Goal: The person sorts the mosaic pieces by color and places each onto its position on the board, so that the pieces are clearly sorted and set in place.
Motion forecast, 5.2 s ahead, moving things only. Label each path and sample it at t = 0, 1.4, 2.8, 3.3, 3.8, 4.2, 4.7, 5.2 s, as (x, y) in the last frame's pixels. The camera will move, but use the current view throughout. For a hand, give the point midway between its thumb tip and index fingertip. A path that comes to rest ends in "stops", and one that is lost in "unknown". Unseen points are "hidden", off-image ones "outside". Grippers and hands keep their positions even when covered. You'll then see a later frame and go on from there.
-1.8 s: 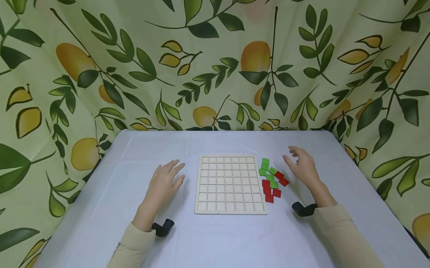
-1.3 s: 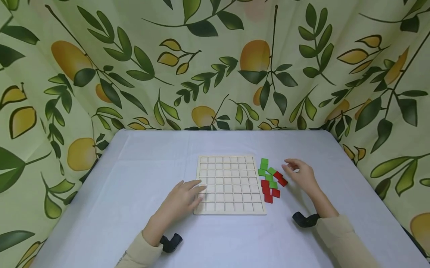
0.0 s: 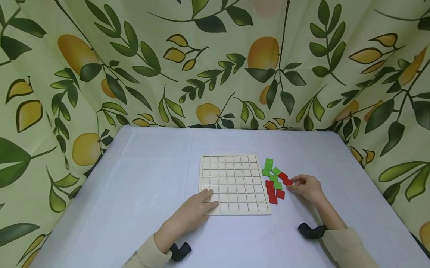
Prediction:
red square mosaic tile: (288, 182) (279, 179) (251, 176) (240, 175) (229, 177) (224, 176) (219, 173) (213, 172)
right hand: (294, 186) (284, 182) (255, 178) (245, 178) (233, 179) (228, 178) (223, 176) (216, 174)

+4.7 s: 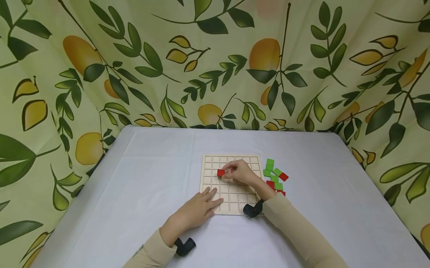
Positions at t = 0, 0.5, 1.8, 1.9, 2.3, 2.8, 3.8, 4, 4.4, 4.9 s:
red square mosaic tile: (220, 173) (214, 172) (208, 171) stops
right hand: (224, 176) (217, 174) (210, 174) (210, 174) (210, 174) (216, 174) (242, 172) (247, 173) (256, 175) (264, 175)

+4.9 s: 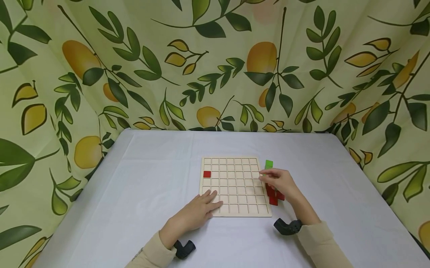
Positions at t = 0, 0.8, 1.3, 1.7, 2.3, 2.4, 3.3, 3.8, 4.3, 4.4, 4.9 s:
red square mosaic tile: (283, 177) (283, 177) (283, 177) (283, 177) (283, 177) (282, 178) (281, 176) (276, 176) (267, 177) (265, 177) (259, 177)
right hand: (264, 177) (277, 176) (282, 178) (287, 179) (290, 182) (290, 182) (288, 180) (282, 179) (273, 180) (271, 180) (264, 181)

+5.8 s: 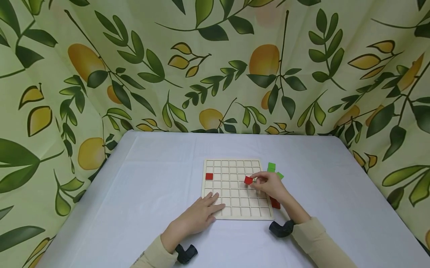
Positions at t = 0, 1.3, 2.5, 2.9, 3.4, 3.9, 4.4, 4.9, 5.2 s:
red square mosaic tile: (248, 180) (233, 180) (221, 176) (219, 174) stops
right hand: (253, 184) (237, 182) (225, 178) (222, 177) (221, 177) (220, 178) (221, 177) (224, 178) (229, 180)

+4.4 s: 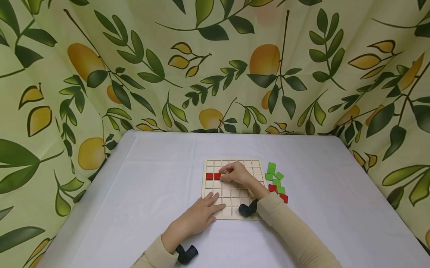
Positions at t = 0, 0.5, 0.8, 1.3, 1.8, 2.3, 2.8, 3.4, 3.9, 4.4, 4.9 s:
right hand: (221, 177) (225, 178) (229, 180) (237, 183) (249, 184) (260, 185) (270, 185) (278, 188) (285, 192) (289, 199) (289, 201)

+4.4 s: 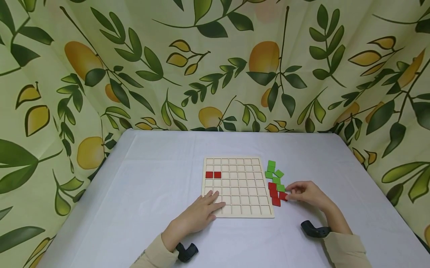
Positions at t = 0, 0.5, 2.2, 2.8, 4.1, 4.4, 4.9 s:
red square mosaic tile: (283, 196) (283, 196) (283, 195) (284, 192) (277, 190) (274, 188) (269, 187)
right hand: (289, 196) (289, 199) (289, 198) (290, 195) (283, 192) (280, 191) (274, 189)

